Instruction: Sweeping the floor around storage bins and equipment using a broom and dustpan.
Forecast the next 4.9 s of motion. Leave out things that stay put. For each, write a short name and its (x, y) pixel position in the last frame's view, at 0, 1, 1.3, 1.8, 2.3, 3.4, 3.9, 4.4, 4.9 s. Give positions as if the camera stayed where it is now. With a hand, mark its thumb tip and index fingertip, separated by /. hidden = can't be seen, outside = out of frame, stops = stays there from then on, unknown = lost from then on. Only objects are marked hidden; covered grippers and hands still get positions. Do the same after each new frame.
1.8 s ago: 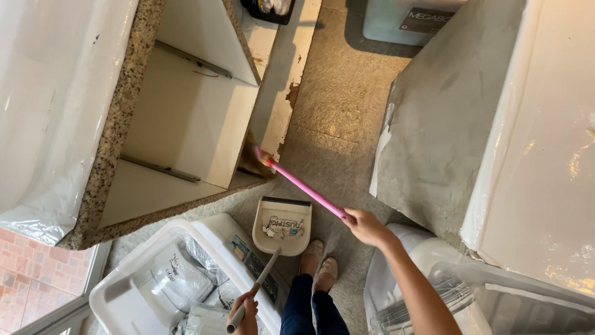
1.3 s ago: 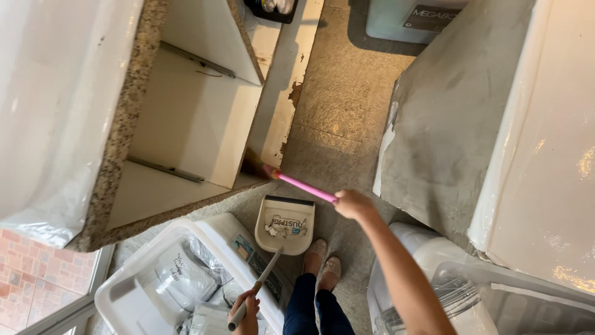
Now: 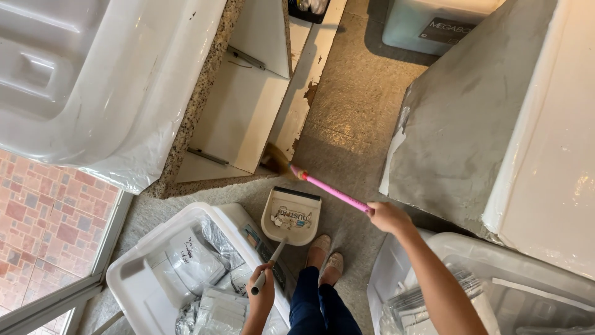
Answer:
pink-handled straw broom: (309, 179) (284, 162) (318, 198) (302, 194) (326, 163) (320, 237) (376, 240) (309, 220) (340, 153)
white long-handled dustpan: (291, 219) (290, 225) (293, 226) (291, 228) (287, 230) (287, 232) (287, 232) (284, 231) (284, 228)
left hand: (267, 270)/(276, 267) (271, 279)/(279, 274) (269, 281)/(276, 275) (269, 281)/(276, 274) (267, 282)/(273, 276) (261, 270)/(267, 268) (258, 267)/(264, 267) (256, 268)/(263, 266) (251, 278)/(258, 274)
right hand: (370, 209)/(366, 206) (349, 214)/(346, 206) (376, 246)/(375, 240) (357, 234)/(355, 229) (387, 247)/(388, 228) (331, 311)/(335, 289) (366, 322)/(373, 304) (353, 316)/(358, 288) (358, 222)/(360, 204)

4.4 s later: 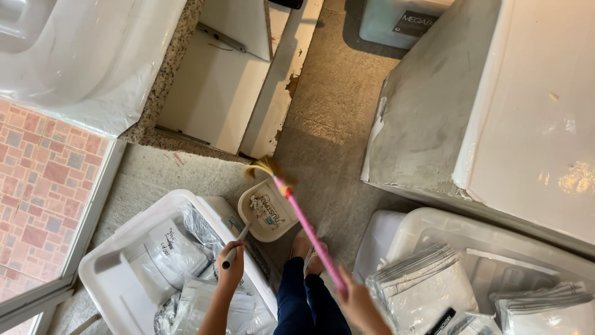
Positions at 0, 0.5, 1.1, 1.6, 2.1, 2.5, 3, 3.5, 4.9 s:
pink-handled straw broom: (291, 198) (320, 135) (300, 164) (271, 149) (271, 146) (274, 143) (280, 149) (276, 140) (276, 169)
white long-handled dustpan: (267, 211) (266, 208) (265, 200) (277, 189) (284, 188) (284, 191) (279, 192) (276, 192) (273, 192)
left hand: (238, 248)/(246, 247) (234, 258)/(240, 254) (252, 245)/(259, 245) (255, 245)/(264, 245) (270, 236)/(276, 233) (266, 237)/(273, 234) (262, 242)/(268, 237) stops
right hand: (336, 287)/(340, 262) (339, 201)/(341, 184) (352, 271)/(354, 260) (333, 209)/(330, 196) (338, 197)/(334, 184) (340, 190)/(335, 179) (344, 190)/(339, 181) (338, 180)/(335, 171) (319, 206)/(317, 199)

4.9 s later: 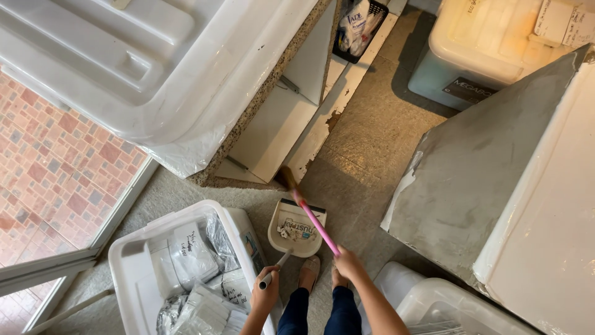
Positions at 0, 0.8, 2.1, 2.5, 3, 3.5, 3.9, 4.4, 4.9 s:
pink-handled straw broom: (304, 207) (326, 220) (295, 165) (299, 180) (325, 166) (319, 220) (334, 193) (309, 236) (280, 244)
white long-handled dustpan: (297, 230) (307, 231) (305, 223) (300, 221) (297, 221) (293, 228) (292, 239) (289, 259) (285, 264)
left hand: (274, 272)/(279, 268) (280, 265)/(287, 264) (280, 272)/(284, 271) (268, 266)/(274, 267) (275, 272)/(280, 270) (270, 274)/(276, 271) (275, 299)/(280, 293) (272, 305)/(280, 299) (270, 327)/(275, 319)
right hand: (336, 253)/(336, 245) (357, 282)/(355, 269) (312, 193)/(310, 186) (340, 220)/(338, 210) (364, 254)/(368, 236) (355, 309)/(358, 290) (361, 281)/(367, 262) (343, 301)/(342, 289) (361, 332)/(348, 302)

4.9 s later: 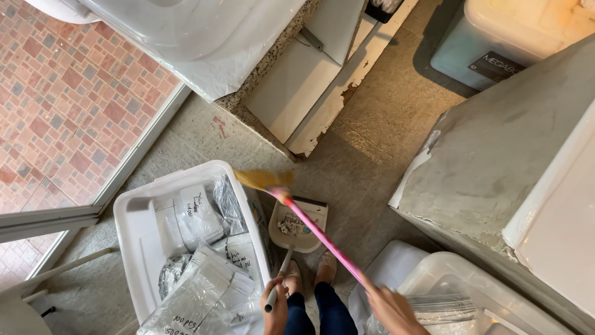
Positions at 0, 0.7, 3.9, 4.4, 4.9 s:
pink-handled straw broom: (293, 206) (334, 215) hidden (393, 124) (382, 166)
white long-handled dustpan: (297, 226) (298, 225) hidden (336, 169) (331, 176)
right hand: (371, 296)/(360, 267) (411, 303)/(398, 270) unknown

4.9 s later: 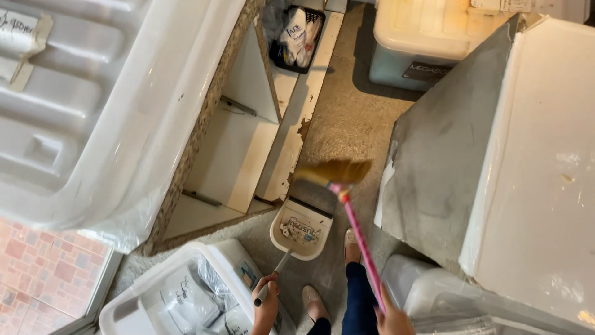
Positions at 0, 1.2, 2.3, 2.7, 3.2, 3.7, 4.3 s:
pink-handled straw broom: (347, 204) (335, 208) (318, 246) (312, 259) (381, 194) (359, 184) (342, 188)
white long-handled dustpan: (300, 231) (293, 243) (298, 245) (297, 249) (285, 252) stops
left hand: (271, 280)/(278, 278) (268, 301)/(276, 300) (284, 301)/(290, 303) (264, 308)/(272, 305) (244, 333)/(232, 313) (122, 298)/(84, 292) (167, 190)/(63, 198)
right hand: (372, 295)/(380, 270) (364, 310)/(370, 284) unknown

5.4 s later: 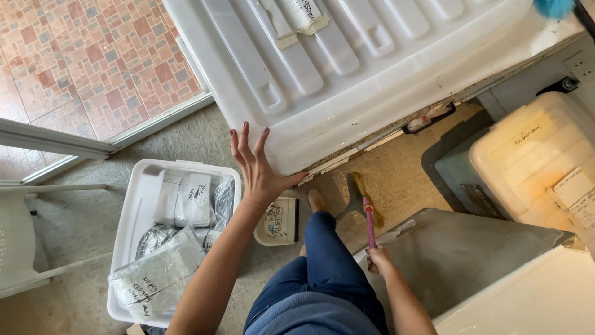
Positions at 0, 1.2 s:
pink-handled straw broom: (369, 214) (420, 218)
left hand: (304, 172)/(267, 129) (378, 136)/(381, 137)
right hand: (367, 251)/(368, 251) (417, 259)/(418, 253)

